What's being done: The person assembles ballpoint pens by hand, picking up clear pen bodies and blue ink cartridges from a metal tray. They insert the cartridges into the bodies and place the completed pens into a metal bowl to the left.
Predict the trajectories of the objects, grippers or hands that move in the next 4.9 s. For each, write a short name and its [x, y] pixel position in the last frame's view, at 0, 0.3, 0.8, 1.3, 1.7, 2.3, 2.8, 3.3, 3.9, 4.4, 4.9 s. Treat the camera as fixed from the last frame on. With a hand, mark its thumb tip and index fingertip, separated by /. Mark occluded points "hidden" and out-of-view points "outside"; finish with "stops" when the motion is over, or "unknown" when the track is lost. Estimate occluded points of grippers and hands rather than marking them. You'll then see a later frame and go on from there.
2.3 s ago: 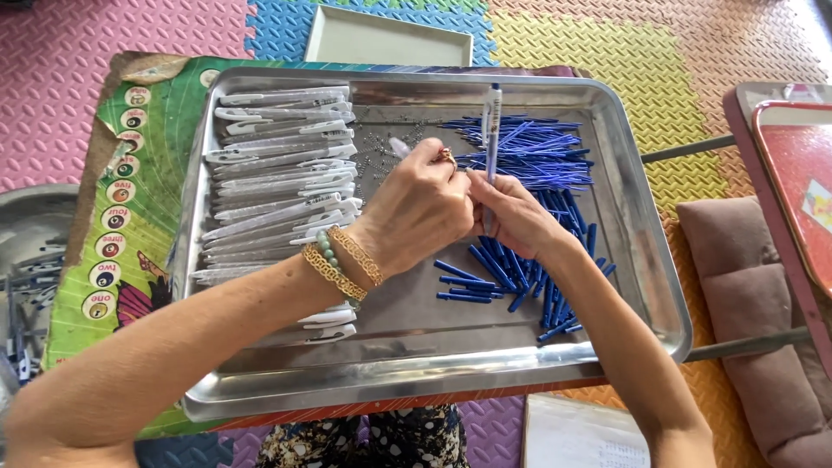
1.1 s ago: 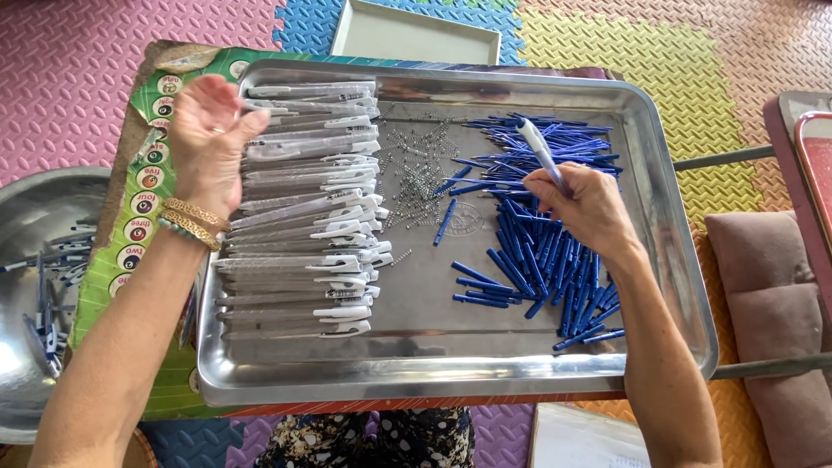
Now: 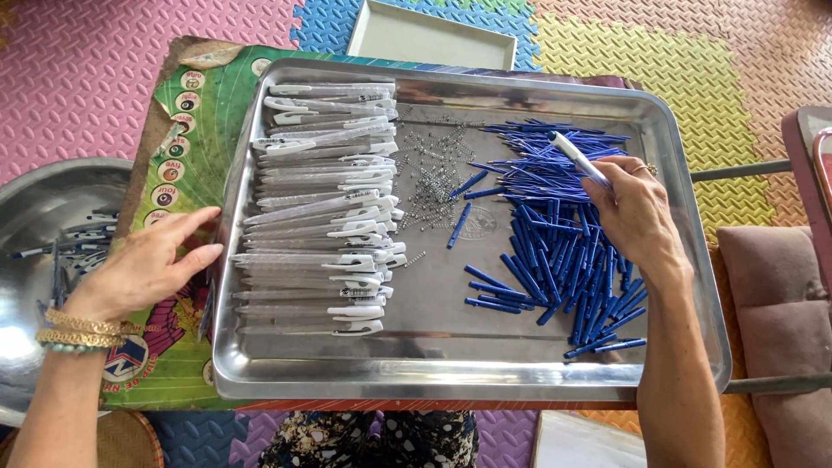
white and clear pen with blue button: [582, 162] [582, 163] [592, 159] [577, 162] [571, 167] [592, 215] [598, 254] [591, 262] [606, 356] [634, 253] [633, 239]
clear pen with white clip: hidden hidden [218, 198] [217, 195] [189, 198] [434, 229] [464, 258] [458, 267] [435, 258] [473, 272] [476, 286]
left hand: [221, 247]/[219, 209] [218, 244]/[221, 213] [211, 209]/[213, 207] [226, 200]/[223, 170] [211, 188]/[201, 169] [440, 227]/[451, 204] [473, 256]/[486, 217] [470, 273]/[473, 233] [440, 274]/[441, 242] [468, 283]/[484, 250] [482, 291]/[504, 261]
right hand: [587, 185]/[591, 172] [585, 186]/[589, 175] [585, 180]/[582, 169] [568, 183]/[560, 173] [563, 187]/[557, 177] [505, 215]/[502, 218] [486, 242]/[500, 233] [478, 254]/[490, 247] [515, 276]/[515, 290] [551, 242]/[526, 199] [592, 224]/[530, 223]

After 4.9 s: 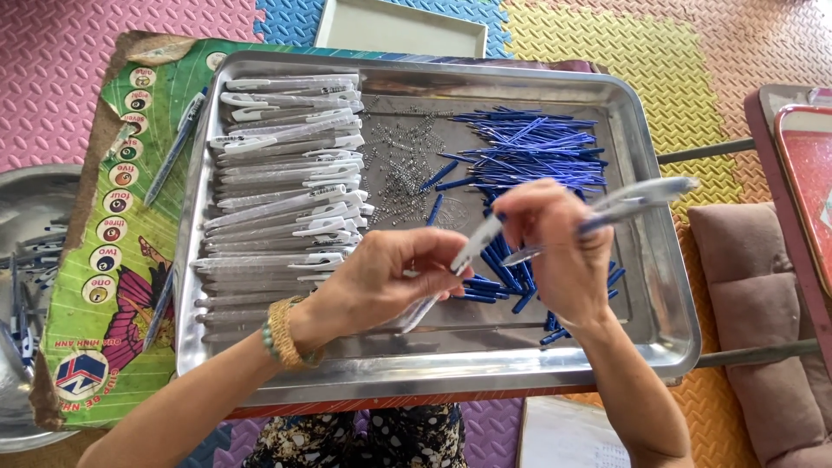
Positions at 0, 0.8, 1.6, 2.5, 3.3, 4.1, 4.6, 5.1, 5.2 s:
white and clear pen with blue button: [601, 218] [586, 224] [564, 242] [578, 187] [636, 164] [642, 159] [640, 160] [649, 135] [649, 127]
clear pen with white clip: [450, 274] [417, 257] [431, 258] [431, 277] [409, 273] [342, 85] hidden hidden hidden
blue ink cartridge: hidden hidden hidden [472, 205] [556, 246] [550, 243] [549, 246] [536, 216] [533, 204]
left hand: [456, 279]/[477, 248] [427, 232]/[441, 226] [445, 261]/[452, 227] [455, 276]/[461, 249] [425, 276]/[443, 249] [393, 144]/[397, 123] [302, 95]/[314, 84] [443, 192]/[453, 181] [487, 241]/[491, 229]
right hand: [560, 206]/[501, 209] [495, 224]/[506, 218] [459, 241]/[473, 232] [506, 194]/[481, 195] [611, 173]/[597, 204] [604, 179]/[598, 204] [602, 180]/[597, 201] [612, 159]/[598, 175] [612, 149]/[595, 165]

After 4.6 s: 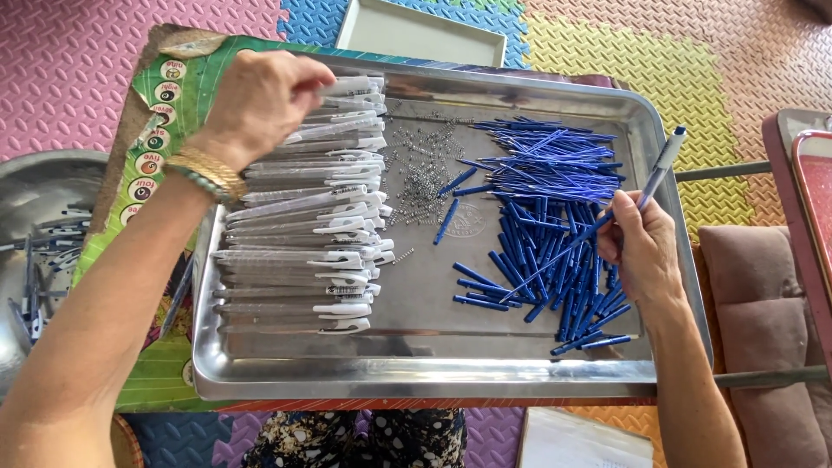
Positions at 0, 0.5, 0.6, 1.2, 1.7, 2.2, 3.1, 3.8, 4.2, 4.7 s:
white and clear pen with blue button: [657, 177] [667, 153] [667, 145] [712, 139] [623, 181] [658, 185] [657, 191] [598, 271] [583, 274] [572, 275]
clear pen with white clip: [199, 140] [199, 140] [199, 140] [199, 140] [199, 140] [199, 140] [153, 112] [432, 287] [439, 281] [438, 276]
blue ink cartridge: [559, 257] [549, 227] [547, 214] [608, 176] hidden hidden hidden hidden hidden hidden
left hand: [322, 93]/[335, 83] [458, 197]/[468, 187] [499, 248]/[503, 237] [465, 183]/[470, 182] [414, 151]/[412, 183] [486, 135]/[489, 138] [158, 149]/[152, 139] [434, 286]/[450, 253] [447, 279]/[462, 251] [451, 276]/[455, 249]
right hand: [616, 194]/[610, 215] [629, 174]/[613, 189] [629, 164]/[610, 179] [668, 147]/[652, 169] [601, 209]/[608, 226] [618, 206]/[587, 207] [651, 183]/[589, 207] [487, 261]/[502, 249] [468, 270]/[478, 254] [454, 264]/[463, 253]

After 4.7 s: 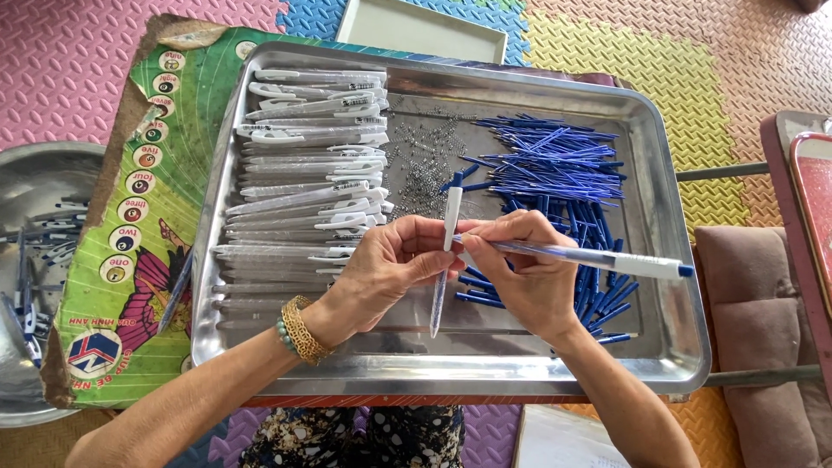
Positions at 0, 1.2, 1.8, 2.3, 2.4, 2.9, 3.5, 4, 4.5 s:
white and clear pen with blue button: [576, 255] [720, 154] [551, 175] [600, 156] [586, 162] [568, 177] [646, 147] [615, 147] [608, 146]
clear pen with white clip: [445, 257] [435, 304] [428, 167] [406, 143] [402, 149] hidden hidden hidden hidden
blue ink cartridge: hidden [624, 183] [509, 214] [537, 175] hidden hidden hidden hidden hidden
left hand: [457, 257]/[461, 232] [448, 301]/[472, 253] [457, 196]/[474, 192] [378, 144]/[391, 145] [383, 151]/[380, 152] [323, 152]/[334, 147] [269, 107]/[277, 82] [209, 174]/[209, 154] [231, 93]/[213, 76]
right hand: [460, 245]/[470, 235] [657, 160]/[641, 186] [517, 182]/[487, 185] [550, 173]/[542, 171] [562, 179]/[555, 169] [575, 179]/[558, 165] [624, 148]/[614, 148] [603, 152]/[613, 126] [595, 155]/[603, 135]

